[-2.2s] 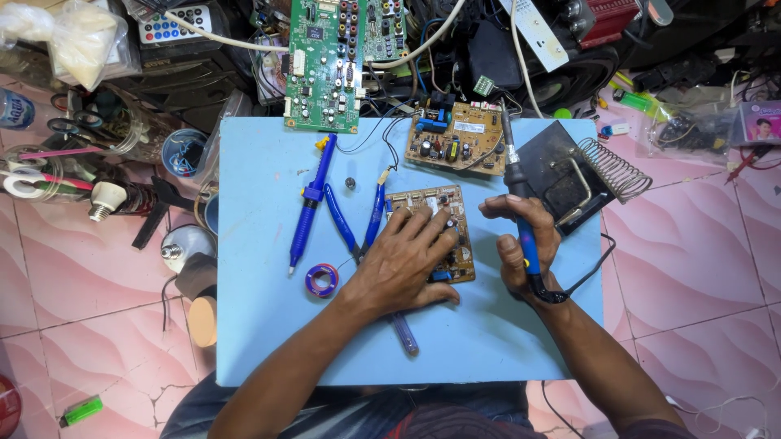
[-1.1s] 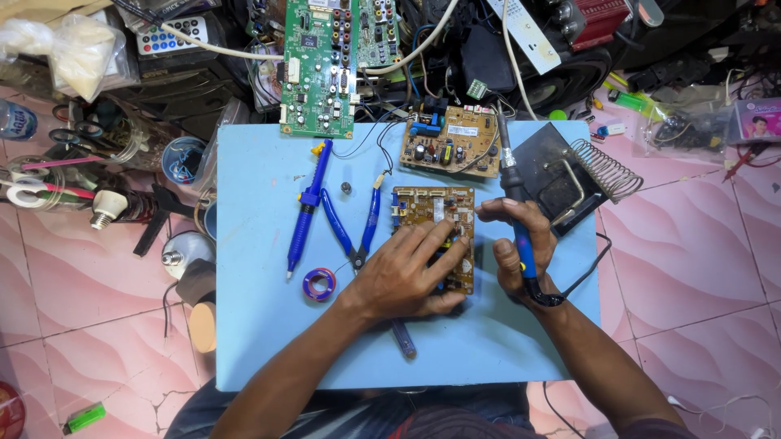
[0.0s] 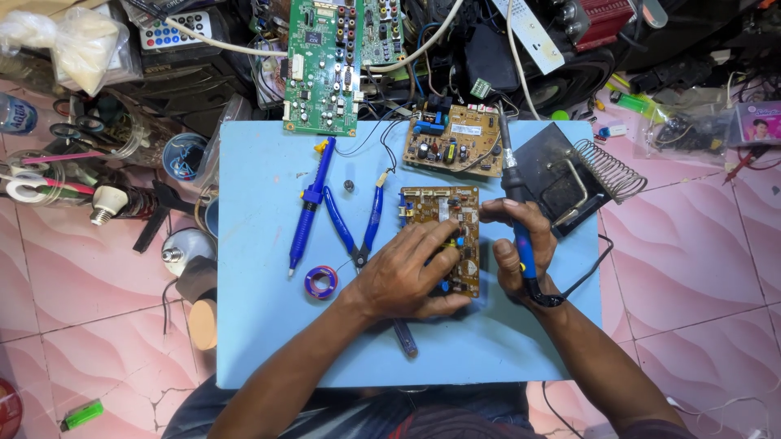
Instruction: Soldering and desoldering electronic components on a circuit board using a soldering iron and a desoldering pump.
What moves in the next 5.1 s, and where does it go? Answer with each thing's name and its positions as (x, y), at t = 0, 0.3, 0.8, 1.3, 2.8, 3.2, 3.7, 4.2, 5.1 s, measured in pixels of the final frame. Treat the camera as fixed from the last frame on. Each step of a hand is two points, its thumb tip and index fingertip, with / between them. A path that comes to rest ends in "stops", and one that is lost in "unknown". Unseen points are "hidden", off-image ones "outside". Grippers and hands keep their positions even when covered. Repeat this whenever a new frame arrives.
brown circuit board with green underside: (438, 241) (442, 243) (447, 247) (456, 255) (461, 259) (459, 263) (462, 263) (449, 260) (438, 250)
blue-handled soldering iron: (516, 195) (520, 196) (523, 195) (523, 194) (521, 197) (519, 203) (519, 203) (502, 204) (502, 204)
left hand: (474, 305)/(458, 254) (475, 306)/(459, 255) (474, 310)/(463, 259) (475, 325)/(474, 243) (446, 236)/(455, 216) (448, 239)/(454, 228) (496, 341)/(457, 221) (469, 281)/(446, 210) (413, 239)/(439, 205)
right hand: (502, 241)/(507, 204) (492, 234)/(508, 200) (491, 231)/(513, 199) (493, 234)/(516, 198) (490, 244)/(519, 199) (490, 253)/(517, 213) (495, 240)/(514, 206) (465, 247)/(497, 213) (456, 246)/(492, 213)

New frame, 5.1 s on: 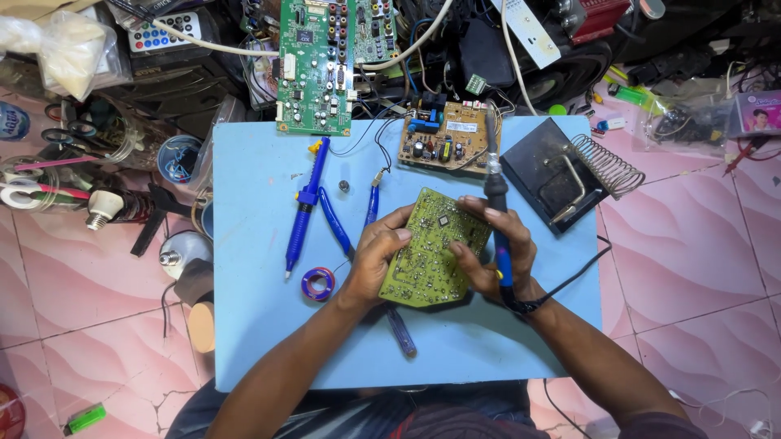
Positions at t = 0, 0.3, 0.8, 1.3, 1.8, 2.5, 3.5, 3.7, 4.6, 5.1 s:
brown circuit board with green underside: (434, 249) (431, 248) (435, 248) (436, 247) (420, 235) (426, 236) (431, 238) (432, 238) (430, 237) (421, 236)
blue-handled soldering iron: (498, 201) (508, 199) (514, 197) (522, 193) (478, 156) (477, 168) (488, 175) (489, 175) (486, 173) (479, 167)
left hand: (409, 239)/(434, 204) (405, 240)/(432, 204) (407, 225)/(433, 213) (397, 225)/(422, 210) (384, 220)/(404, 194) (387, 220)/(409, 198) (396, 224)/(416, 196) stops
right hand: (452, 244)/(488, 211) (466, 238)/(498, 211) (471, 235)/(503, 211) (485, 237)/(513, 204) (469, 199)/(473, 159) (466, 217)/(468, 183) (483, 225)/(486, 195) (483, 226)/(486, 196) (483, 223)/(484, 193) (442, 208)/(472, 178)

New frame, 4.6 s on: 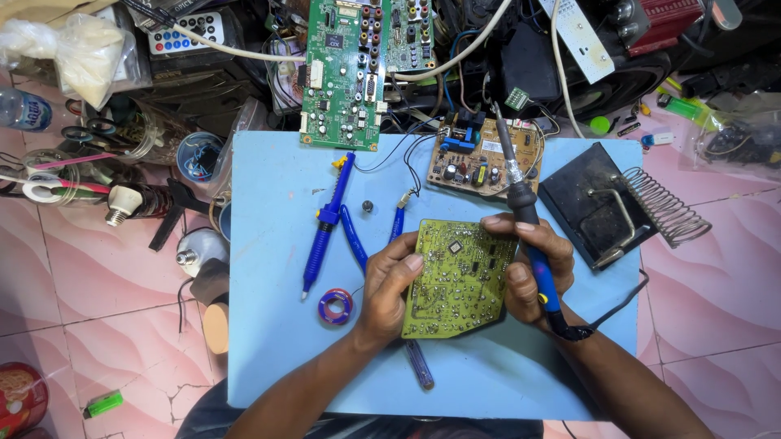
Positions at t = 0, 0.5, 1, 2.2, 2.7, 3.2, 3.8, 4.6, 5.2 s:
brown circuit board with green underside: (458, 278) (448, 276) (448, 277) (452, 281) (453, 284) (446, 284) (451, 283) (459, 305) (461, 306)
blue-handled soldering iron: (525, 212) (517, 204) (509, 204) (518, 214) (516, 215) (513, 210) (527, 214) (558, 231) (555, 234)
left hand: (421, 263)/(444, 230) (426, 263)/(442, 229) (437, 265)/(451, 230) (476, 315)/(453, 242) (480, 319)/(453, 244) (435, 259)/(450, 235) (426, 250)/(453, 232) (434, 260)/(452, 288) (431, 273)/(455, 267)
right hand: (517, 267)/(522, 234) (472, 244)/(509, 217) (465, 245)/(503, 214) (483, 246)/(508, 228) (479, 250)/(505, 230) (468, 248)/(506, 224) (487, 255)/(518, 235) (553, 309)/(559, 257) (549, 307)/(554, 259)

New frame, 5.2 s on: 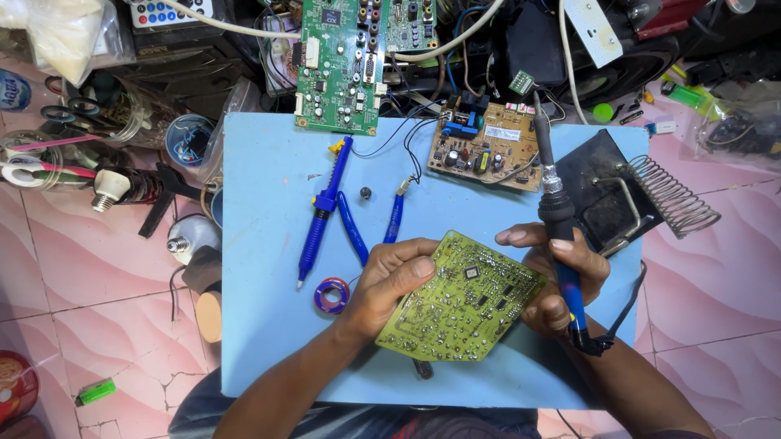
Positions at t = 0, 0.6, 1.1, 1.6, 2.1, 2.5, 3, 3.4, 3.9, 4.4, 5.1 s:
brown circuit board with green underside: (461, 298) (466, 296) (470, 287) (470, 286) (467, 282) (466, 282) (467, 282) (467, 282) (465, 282) stops
blue-handled soldering iron: (559, 224) (561, 219) (551, 205) (550, 200) (545, 194) (550, 199) (551, 202) (551, 203) (547, 203) (541, 199) (537, 199)
left hand: (431, 264)/(455, 258) (438, 269)/(467, 255) (428, 261)/(452, 241) (426, 258)/(451, 235) (420, 254)/(444, 237) (423, 254)/(451, 230) (429, 255)/(456, 231) (429, 254)/(457, 232) (428, 256)/(452, 231) stops
right hand: (552, 299)/(558, 250) (558, 296)/(561, 244) (555, 261)/(552, 229) (561, 251)/(555, 215) (557, 238)/(552, 201) (551, 250)/(549, 209) (550, 256)/(550, 222) (550, 257)/(548, 222) (534, 253)/(540, 222) (489, 239)/(534, 213) (482, 240)/(530, 214)

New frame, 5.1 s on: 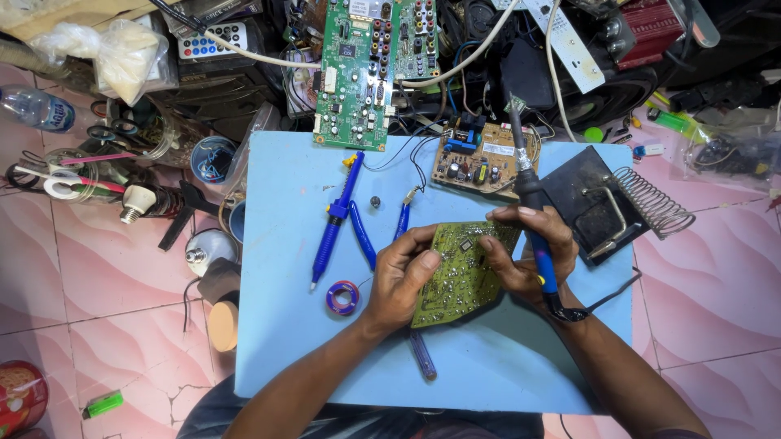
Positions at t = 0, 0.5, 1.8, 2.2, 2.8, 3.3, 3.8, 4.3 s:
brown circuit board with green underside: (463, 273) (465, 272) (465, 270) (463, 270) (462, 264) (464, 247) (475, 239) (482, 246)
blue-handled soldering iron: (531, 200) (533, 200) (534, 198) (532, 197) (530, 196) (533, 204) (544, 208) (553, 199)
left hand: (435, 255)/(452, 224) (430, 253)/(449, 227) (430, 249)/(448, 227) (433, 254)/(449, 229) (439, 247)/(452, 221) (437, 246)/(448, 229) (442, 249)/(456, 234) (458, 264)/(466, 252)
right hand: (482, 240)/(524, 213) (484, 243)/(526, 213) (496, 239)/(527, 212) (486, 240)/(526, 211) (478, 238)/(524, 206) (478, 246)/(526, 218) (486, 260)/(538, 226) (526, 241)/(554, 206)

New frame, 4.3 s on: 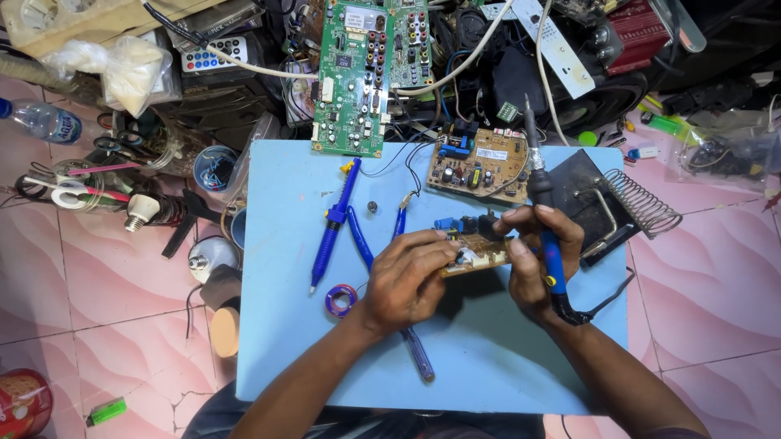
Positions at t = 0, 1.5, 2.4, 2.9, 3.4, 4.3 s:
left hand: (451, 265)/(459, 254) (457, 290)/(447, 286) (452, 291)/(467, 267) (459, 288)/(453, 273) (451, 276)/(446, 269) (449, 273)/(444, 267)

